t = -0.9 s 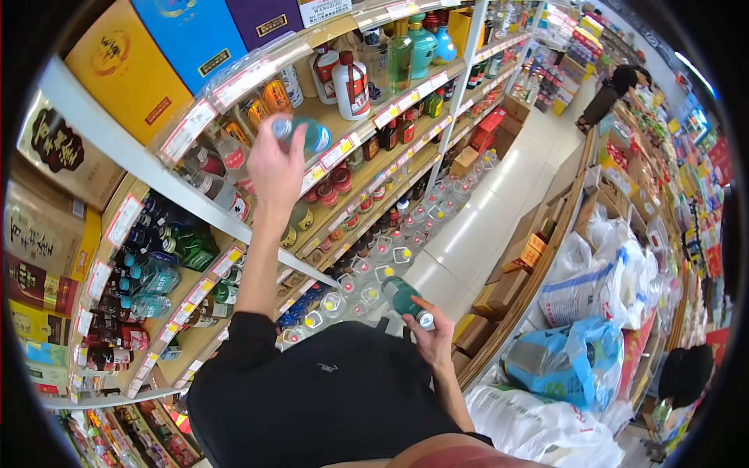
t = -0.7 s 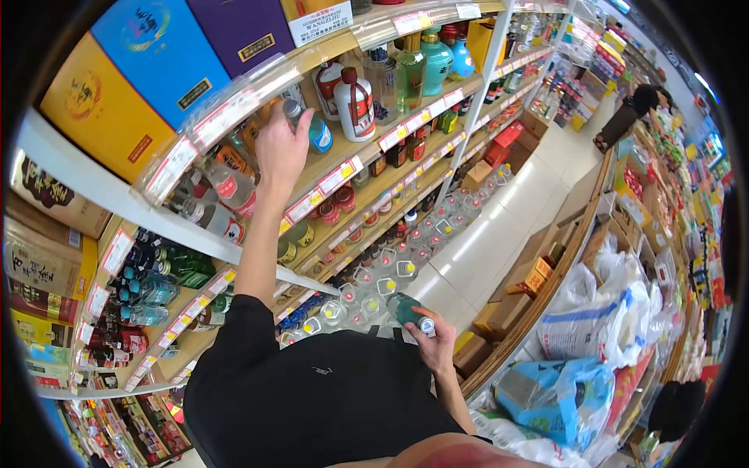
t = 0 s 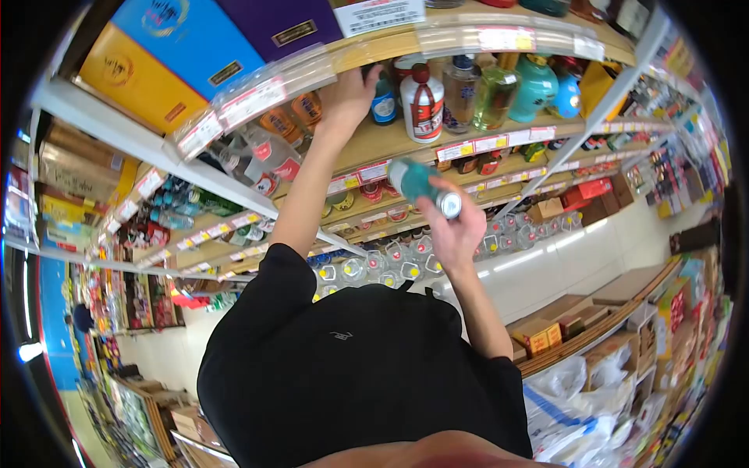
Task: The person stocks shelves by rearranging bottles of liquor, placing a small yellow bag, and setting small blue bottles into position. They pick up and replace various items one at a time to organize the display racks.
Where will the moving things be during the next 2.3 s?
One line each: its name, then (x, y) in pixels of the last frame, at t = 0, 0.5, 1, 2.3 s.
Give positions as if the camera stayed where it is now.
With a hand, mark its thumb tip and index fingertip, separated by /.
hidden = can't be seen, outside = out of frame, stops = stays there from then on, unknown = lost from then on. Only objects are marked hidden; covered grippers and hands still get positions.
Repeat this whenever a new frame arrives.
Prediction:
teal glass liquor bottle with blue label: (383, 102) (367, 96) stops
teal glass liquor bottle with blue label: (418, 184) (425, 115) (464, 108) (411, 80)
left hand: (379, 69)/(358, 63) (326, 258)/(328, 243) (330, 326)/(330, 324) (304, 381)/(301, 387)
right hand: (419, 200)/(432, 180) (374, 105)/(395, 116) (362, 93)/(397, 98) (421, 353)/(422, 356)

